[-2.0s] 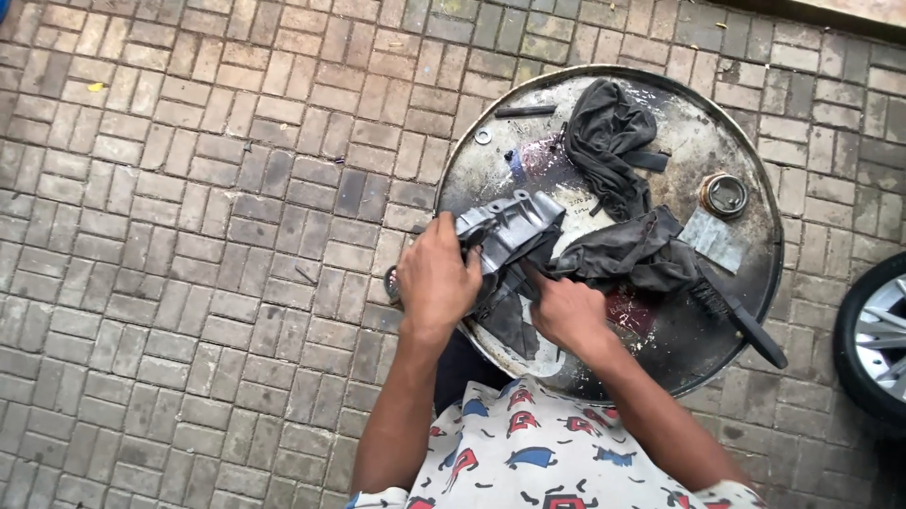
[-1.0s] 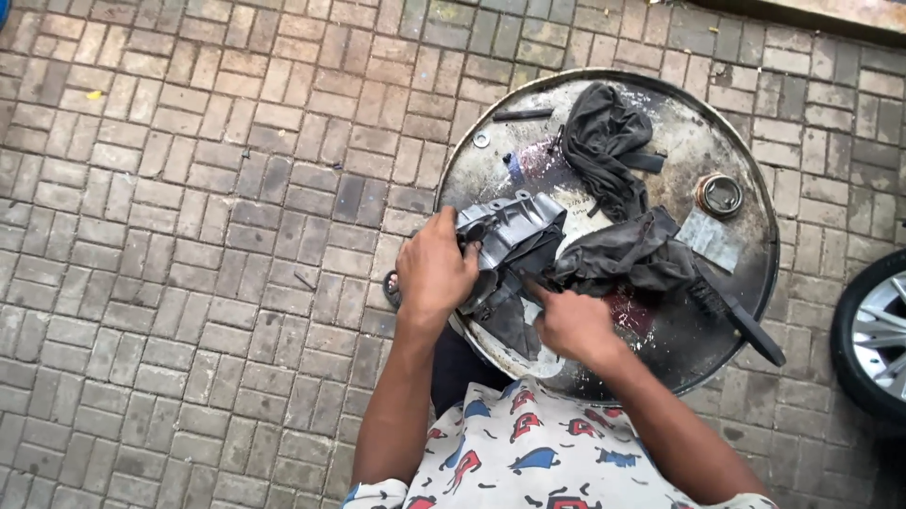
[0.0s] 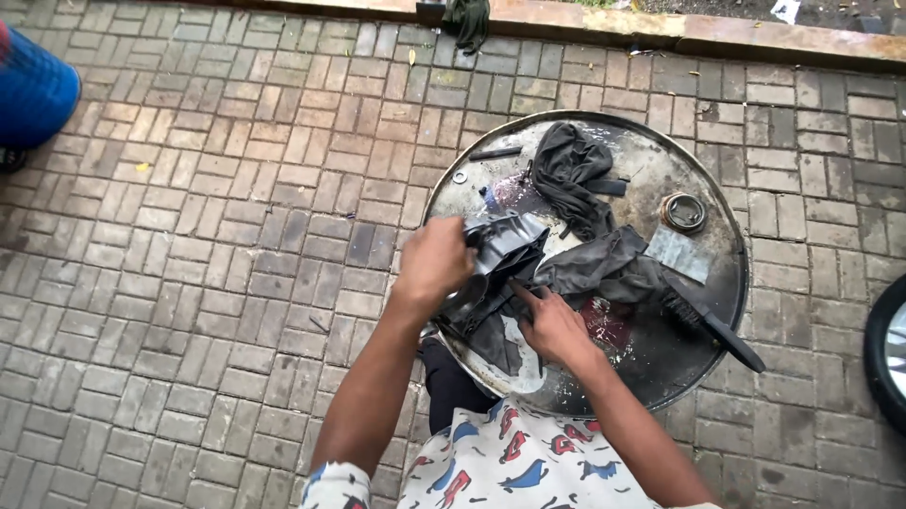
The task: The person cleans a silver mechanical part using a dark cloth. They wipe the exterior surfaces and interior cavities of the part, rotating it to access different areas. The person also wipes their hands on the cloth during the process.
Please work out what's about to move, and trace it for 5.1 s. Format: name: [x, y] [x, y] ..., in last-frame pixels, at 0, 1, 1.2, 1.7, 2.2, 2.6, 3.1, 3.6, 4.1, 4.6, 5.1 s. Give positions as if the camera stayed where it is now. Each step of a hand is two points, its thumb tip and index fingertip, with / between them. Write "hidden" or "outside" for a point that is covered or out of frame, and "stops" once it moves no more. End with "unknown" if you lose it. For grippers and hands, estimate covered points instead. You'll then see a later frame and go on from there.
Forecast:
silver mechanical part: [495, 254] [516, 263] [501, 225] [498, 219] [458, 199] [394, 208] [442, 229] [434, 231] [431, 229] [435, 229] [441, 228]
left hand: [472, 258]/[464, 248] [495, 192]/[515, 165] [483, 268]/[459, 198] [500, 222]/[469, 192] [453, 215]/[434, 171] [385, 228]/[359, 178] [438, 254]/[418, 206] [422, 240]/[403, 197] [430, 235]/[413, 192] [446, 256]/[430, 205] [445, 255]/[436, 211]
right hand: [520, 322]/[510, 290] [531, 311]/[533, 287] [528, 305]/[528, 269] [535, 324]/[526, 296] [539, 303]/[541, 294] [478, 323]/[482, 312] [517, 330]/[527, 311] [532, 317]/[533, 298] [540, 301]/[537, 291] [539, 306]/[544, 294] [484, 322]/[485, 314]

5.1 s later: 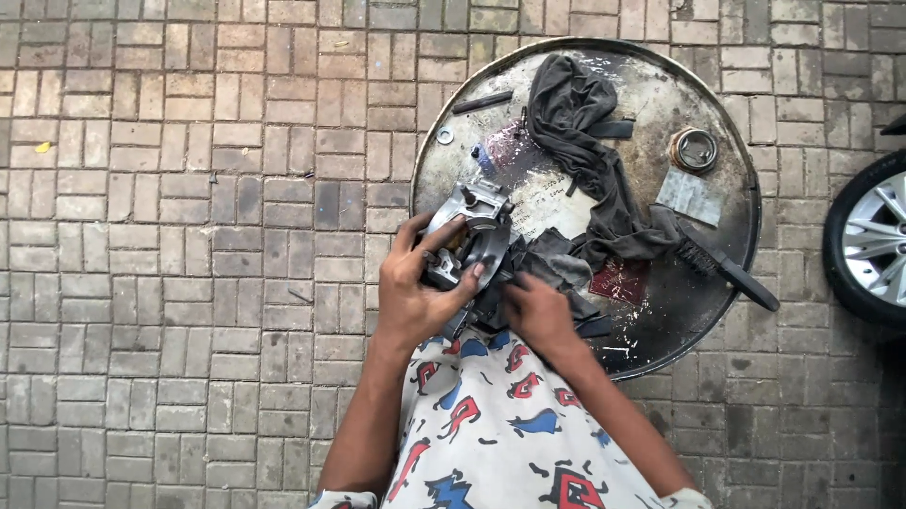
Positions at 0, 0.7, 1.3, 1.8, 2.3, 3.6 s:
silver mechanical part: [470, 238] [469, 244] [474, 251] [475, 256] [476, 249] [477, 244]
left hand: [479, 269]/[462, 218] [476, 276]/[463, 225] [482, 278]/[465, 228] [482, 281]/[466, 231] stops
right hand: [504, 304]/[504, 295] [506, 310]/[504, 316] [514, 304]/[509, 320] [510, 316]/[502, 322] [525, 300]/[515, 302] [530, 303]/[520, 298]

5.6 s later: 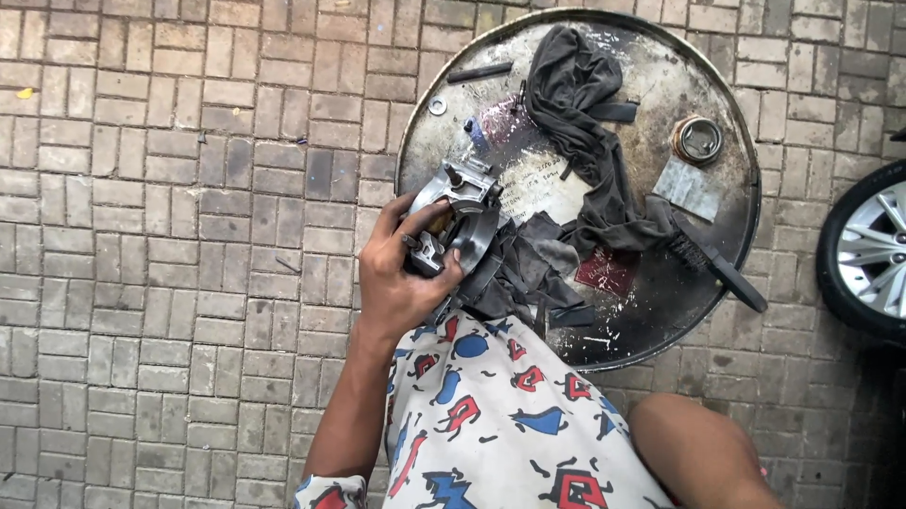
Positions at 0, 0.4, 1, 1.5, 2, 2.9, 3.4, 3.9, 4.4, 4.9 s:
right hand: [751, 491]/outside [550, 319]/[550, 311] [555, 306]/[553, 291] [569, 282]/[573, 262] [549, 274]/[542, 273] [509, 266]/[499, 261] [486, 286]/[487, 283] [496, 307]/[485, 281] [508, 316]/[506, 303] [505, 319]/[487, 301]

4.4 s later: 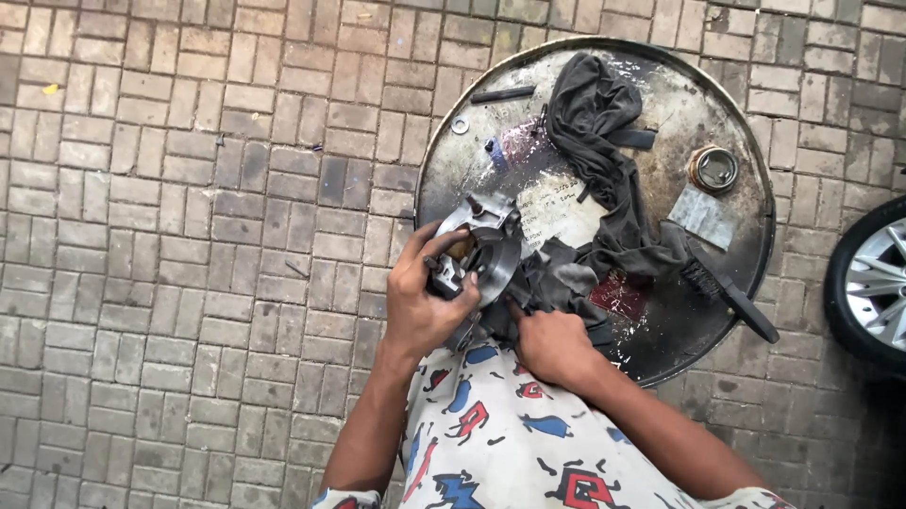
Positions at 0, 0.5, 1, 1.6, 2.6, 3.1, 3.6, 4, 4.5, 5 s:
silver mechanical part: [476, 254] [482, 258] [490, 270] [495, 240] [479, 244] [516, 225] [496, 206] [465, 189] [517, 189] [584, 204]
dark cloth: [616, 211] [618, 205] [615, 203] [619, 207] [618, 198] [618, 199] [624, 207] [602, 181] [599, 185] [628, 173]
left hand: [473, 280]/[464, 236] [472, 273]/[464, 230] [482, 291]/[473, 247] [494, 274]/[484, 256] [471, 263]/[455, 239] [499, 270]/[505, 244] [490, 245]/[482, 228] [457, 238]/[441, 223] [504, 235]/[495, 211] [553, 235]/[561, 209]
right hand: [521, 336]/[519, 323] [520, 340]/[502, 321] [534, 335]/[516, 332] [509, 294]/[508, 292] [530, 285]/[532, 282] [529, 281]/[531, 271] [547, 302]/[554, 287] [472, 273]/[474, 253] [547, 299]/[545, 281] [573, 301]/[574, 288]

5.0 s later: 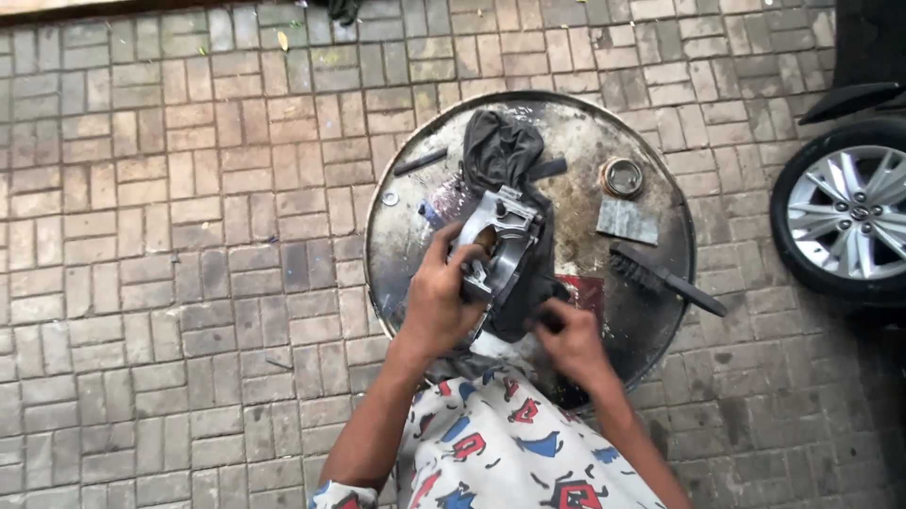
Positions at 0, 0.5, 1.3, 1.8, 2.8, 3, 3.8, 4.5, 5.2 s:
silver mechanical part: [498, 247] [470, 236] [465, 238] [473, 237] [465, 230] [461, 228] [467, 248] [504, 255] [511, 252]
dark cloth: [527, 212] [505, 210] [503, 214] [502, 211] [505, 208] [503, 203] [514, 219] [539, 205] [546, 201]
left hand: [482, 280]/[479, 259] [466, 265]/[456, 240] [461, 265]/[453, 239] [468, 271]/[460, 245] [455, 272]/[452, 237] [457, 267]/[451, 237] [469, 275]/[458, 252] [495, 284]/[486, 268] [504, 289]/[496, 268]
right hand: [529, 328]/[527, 316] [499, 307]/[496, 302] [522, 329]/[503, 296] [511, 314]/[517, 316] [524, 321]/[507, 293] [524, 307]/[503, 285] [520, 323]/[499, 297] [534, 323]/[510, 302] [539, 335]/[513, 310]

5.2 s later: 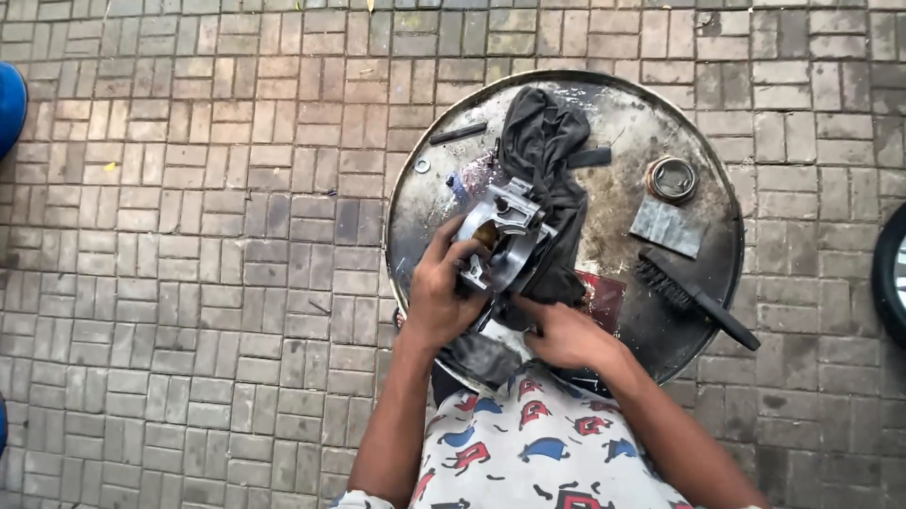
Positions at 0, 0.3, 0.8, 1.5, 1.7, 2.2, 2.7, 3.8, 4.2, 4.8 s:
dark cloth: [552, 195] [548, 192] [553, 191] [557, 188] [556, 188] [557, 185] [552, 188] [560, 182] [568, 179] [569, 174]
left hand: [488, 276]/[479, 254] [484, 271]/[470, 237] [483, 269]/[474, 241] [488, 273]/[482, 249] stops
right hand: [531, 332]/[513, 302] [548, 322]/[540, 328] [539, 320]/[550, 327] [520, 302]/[519, 286] [511, 297]/[509, 289] [512, 315]/[506, 311] [522, 304]/[522, 299] [506, 299]/[512, 306] [512, 302]/[509, 306] [527, 297]/[516, 291]

